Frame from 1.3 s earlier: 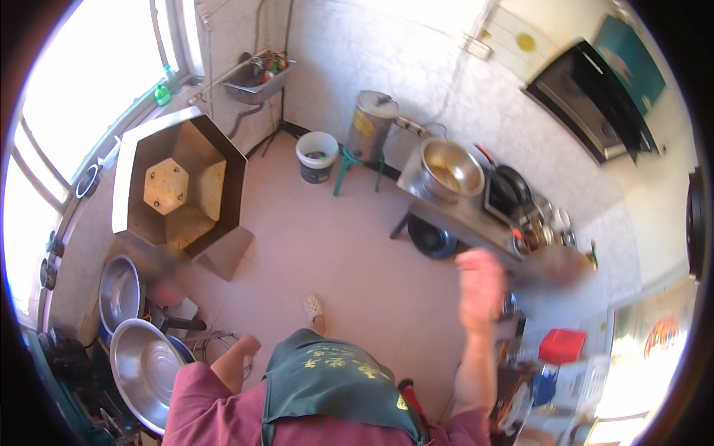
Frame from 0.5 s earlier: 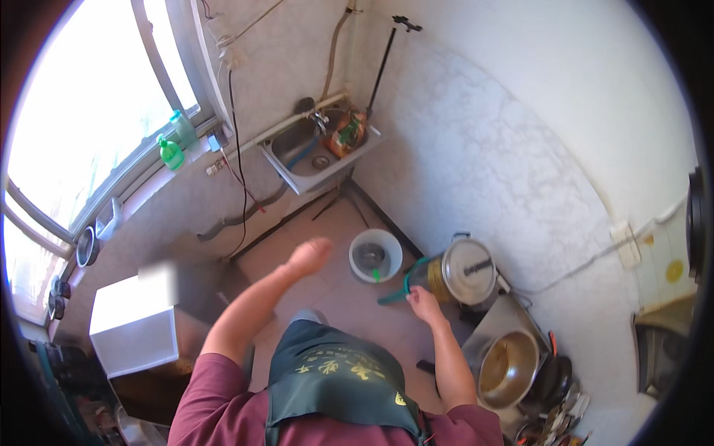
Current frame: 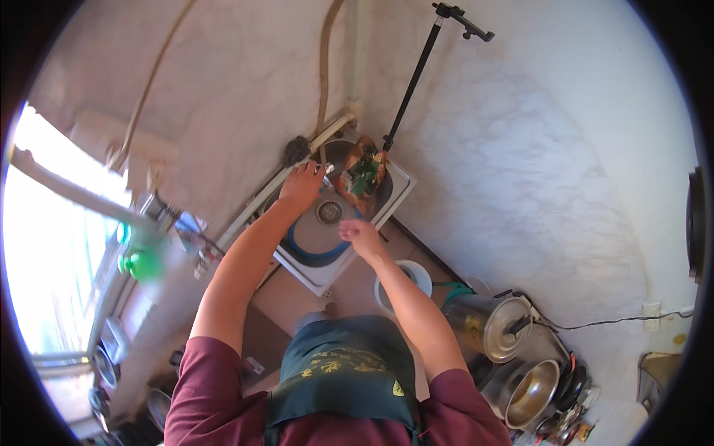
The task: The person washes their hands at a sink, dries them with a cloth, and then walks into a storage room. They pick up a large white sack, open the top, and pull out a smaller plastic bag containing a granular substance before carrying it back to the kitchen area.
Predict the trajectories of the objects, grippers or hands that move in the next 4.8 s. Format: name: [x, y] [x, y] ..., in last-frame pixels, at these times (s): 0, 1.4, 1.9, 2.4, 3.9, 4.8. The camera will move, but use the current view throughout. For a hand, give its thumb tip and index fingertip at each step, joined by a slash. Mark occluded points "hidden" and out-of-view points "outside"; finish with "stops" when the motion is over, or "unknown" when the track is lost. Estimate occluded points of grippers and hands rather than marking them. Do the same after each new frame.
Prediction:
left hand: [318, 196]/[320, 176] [326, 209]/[336, 207] [318, 220]/[322, 214] [286, 235]/[279, 226] [333, 234]/[338, 234] [326, 214]/[335, 209]
right hand: [348, 232]/[342, 224] [335, 216]/[330, 204] [335, 214]/[333, 206] [334, 202]/[330, 201] [344, 205]/[340, 205] [332, 216]/[327, 210]

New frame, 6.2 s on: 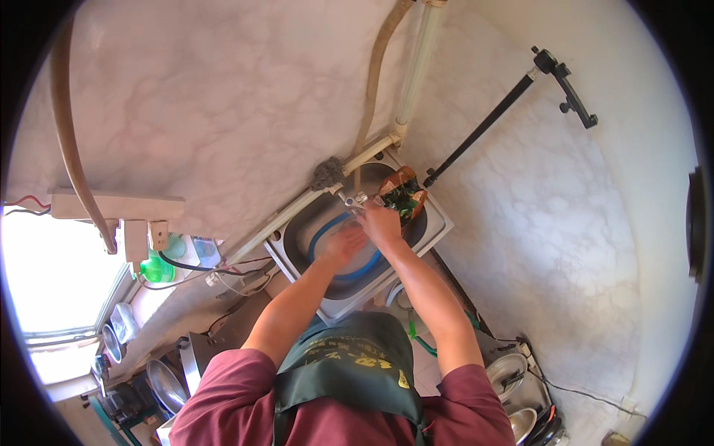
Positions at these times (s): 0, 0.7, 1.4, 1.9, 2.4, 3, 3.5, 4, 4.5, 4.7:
left hand: [348, 227]/[360, 229] [345, 232]/[353, 234] [326, 255]/[317, 233] [313, 276]/[319, 257] [305, 244]/[317, 236] outside/[424, 444] outside outside outside outside
right hand: [360, 218]/[368, 211] [371, 235]/[374, 229] [339, 243]/[343, 231] [334, 255]/[335, 240] [347, 294]/[344, 278] [385, 439]/[383, 438] [319, 441]/[317, 441] outside outside outside

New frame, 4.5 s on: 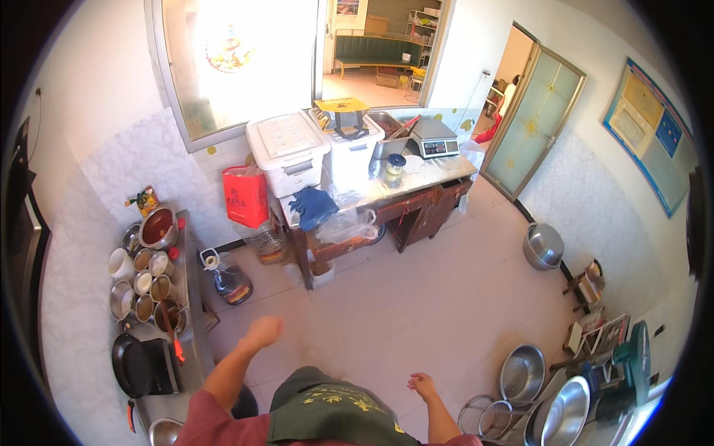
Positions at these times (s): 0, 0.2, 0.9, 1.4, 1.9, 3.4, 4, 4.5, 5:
blue cloth: [314, 206] [314, 206] [320, 209] [381, 166] [410, 196] [407, 208] [407, 225] [389, 191] [394, 170]
left hand: [282, 326]/[280, 325] [296, 264]/[296, 261] [310, 220]/[311, 215] [373, 175]/[375, 177] [399, 189]/[401, 193] [416, 219]/[421, 218] [408, 240]/[414, 242] [384, 205]/[402, 208] [394, 169]/[406, 177]
right hand: [412, 382]/[411, 378] [416, 366]/[415, 362] [421, 314]/[421, 314] [374, 201]/[382, 193] [406, 223]/[414, 221] [389, 214]/[385, 209] [374, 195]/[372, 196] [384, 217]/[381, 213] [401, 178]/[416, 160]

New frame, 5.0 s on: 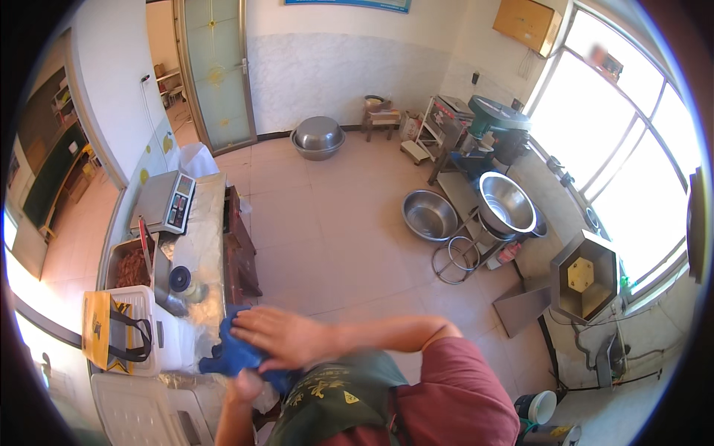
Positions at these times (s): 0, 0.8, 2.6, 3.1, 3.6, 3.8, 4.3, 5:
blue cloth: [239, 349] [248, 375] hidden hidden hidden hidden hidden hidden
metal dough mixer lid: [455, 106] [455, 106] [455, 106] [455, 106] [455, 106] [455, 106] [450, 106] [481, 109]
left hand: [236, 348]/[246, 329] [245, 385]/[238, 375] [304, 249]/[303, 252] [344, 159]/[343, 163] [356, 126]/[357, 127] [381, 98]/[382, 100] [378, 118]/[378, 120] [397, 106]/[397, 107]
right hand: [267, 356]/[244, 324] [285, 379]/[267, 369] [441, 281]/[442, 283] [424, 180]/[424, 182] [431, 131]/[431, 132] [443, 118]/[443, 120] [452, 108]/[453, 109] [478, 119]/[480, 119]

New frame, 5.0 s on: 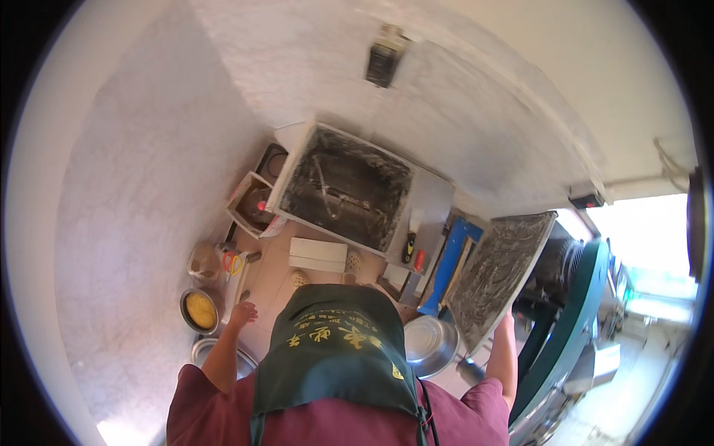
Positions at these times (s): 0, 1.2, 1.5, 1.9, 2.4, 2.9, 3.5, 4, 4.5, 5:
metal dough mixer lid: [500, 277] [482, 281] [484, 281] [481, 280] [452, 296] [452, 296] hidden hidden hidden hidden
left hand: [253, 306]/[254, 306] [264, 308]/[265, 309] [266, 311]/[269, 311] [268, 319]/[270, 318] [279, 333]/[281, 340] [302, 374]/[306, 373] [360, 401]/[366, 403] [351, 435]/[352, 433] outside outside
right hand: [486, 282]/[488, 272] [485, 296]/[485, 293] [490, 307]/[490, 304] [479, 330]/[478, 332] [420, 342]/[419, 340] [391, 295]/[389, 292] [351, 272]/[352, 269] [285, 379]/[286, 380] [227, 403]/[227, 402] [210, 442]/[211, 441]

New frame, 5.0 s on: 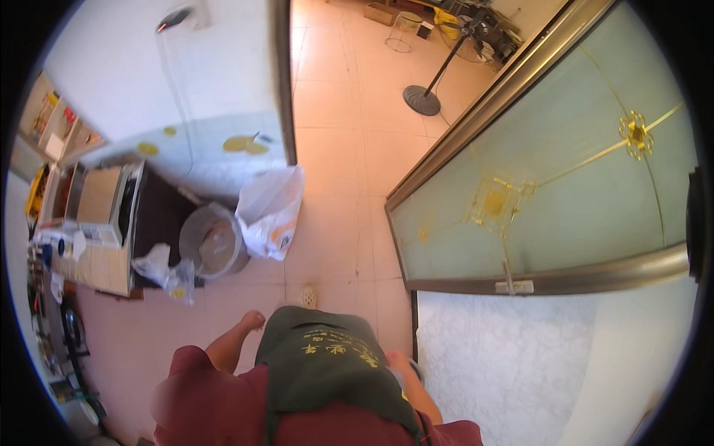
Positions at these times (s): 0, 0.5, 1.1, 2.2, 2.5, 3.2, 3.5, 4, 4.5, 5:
left hand: [263, 321]/[263, 325] [325, 180]/[323, 180] [363, 97]/[361, 99] [519, 182]/[516, 182] [530, 210]/[527, 210] [552, 276]/[552, 272] [560, 302]/[557, 302] [576, 335]/[574, 334] [585, 359]/[584, 360] [632, 354]/[632, 356]
right hand: [385, 353]/[384, 357] [411, 272]/[409, 275] [396, 183]/[392, 184] [506, 180]/[504, 183] [497, 217]/[496, 219] [515, 282]/[513, 282] [525, 313]/[522, 313] [590, 328]/[588, 327] [603, 316]/[602, 315] [606, 321]/[603, 320]

